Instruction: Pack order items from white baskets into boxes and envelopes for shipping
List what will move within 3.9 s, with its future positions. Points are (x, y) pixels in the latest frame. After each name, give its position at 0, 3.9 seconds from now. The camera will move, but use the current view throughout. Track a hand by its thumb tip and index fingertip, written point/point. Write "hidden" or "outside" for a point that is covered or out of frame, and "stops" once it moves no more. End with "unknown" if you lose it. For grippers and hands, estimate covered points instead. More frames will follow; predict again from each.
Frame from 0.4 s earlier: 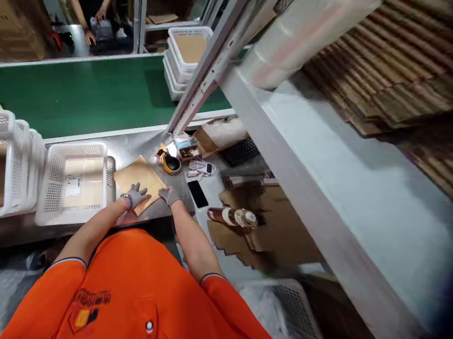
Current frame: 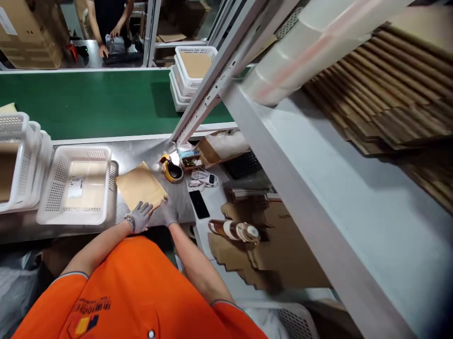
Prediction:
white shipping label: (76, 187) (138, 204)
left hand: (147, 231)/(153, 212) (145, 211)/(144, 210)
right hand: (162, 197)/(159, 198) (148, 219)/(144, 222)

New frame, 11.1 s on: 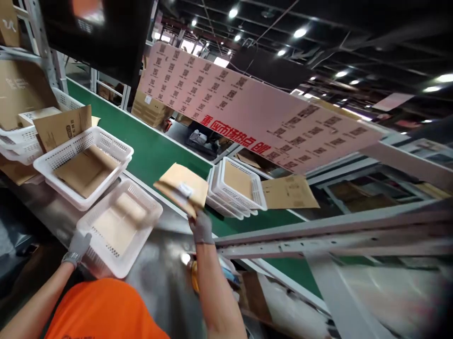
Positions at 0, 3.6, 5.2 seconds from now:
large tan mailer with white flap: (120, 222) (142, 226) (167, 259)

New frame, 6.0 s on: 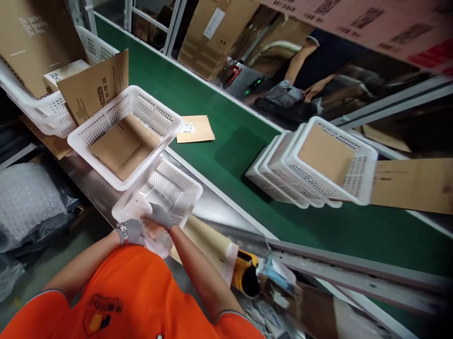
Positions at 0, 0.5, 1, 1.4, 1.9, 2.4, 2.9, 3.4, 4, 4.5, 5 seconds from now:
small yellow packet: (145, 217) (144, 215) (141, 215) (143, 215) (147, 214) (151, 212) (155, 211) (158, 210) (197, 240) (188, 262) (203, 283)
small yellow packet: hidden hidden hidden hidden hidden hidden (147, 222) (152, 210) (158, 198) (163, 197) (163, 197)
left hand: (145, 246)/(142, 241) (137, 226)/(139, 212) (129, 227)/(130, 229) (128, 228)/(129, 231) (135, 214)/(135, 217) unknown
right hand: (144, 215)/(144, 209) (144, 238)/(142, 222) (152, 224)/(150, 214) (157, 213)/(155, 213) unknown

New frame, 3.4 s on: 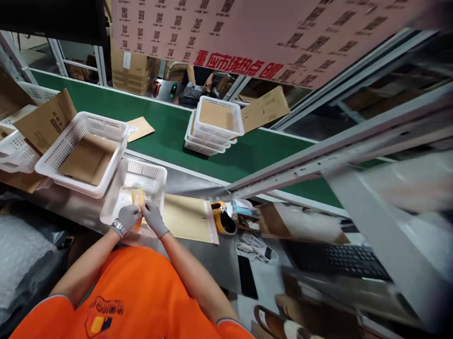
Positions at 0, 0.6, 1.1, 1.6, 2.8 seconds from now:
small yellow packet: (139, 201) (171, 205) (171, 223) (186, 231) (195, 247)
small yellow packet: (134, 203) (136, 194) (140, 190) stops
left hand: (141, 212)/(136, 218) (135, 201)/(133, 188) (166, 210)/(168, 212) (180, 229)/(183, 224) (197, 243)/(180, 244)
right hand: (139, 204)/(140, 209) (180, 197)/(181, 206) (176, 218)/(175, 224) (189, 227)/(186, 231) (204, 245)/(200, 251)

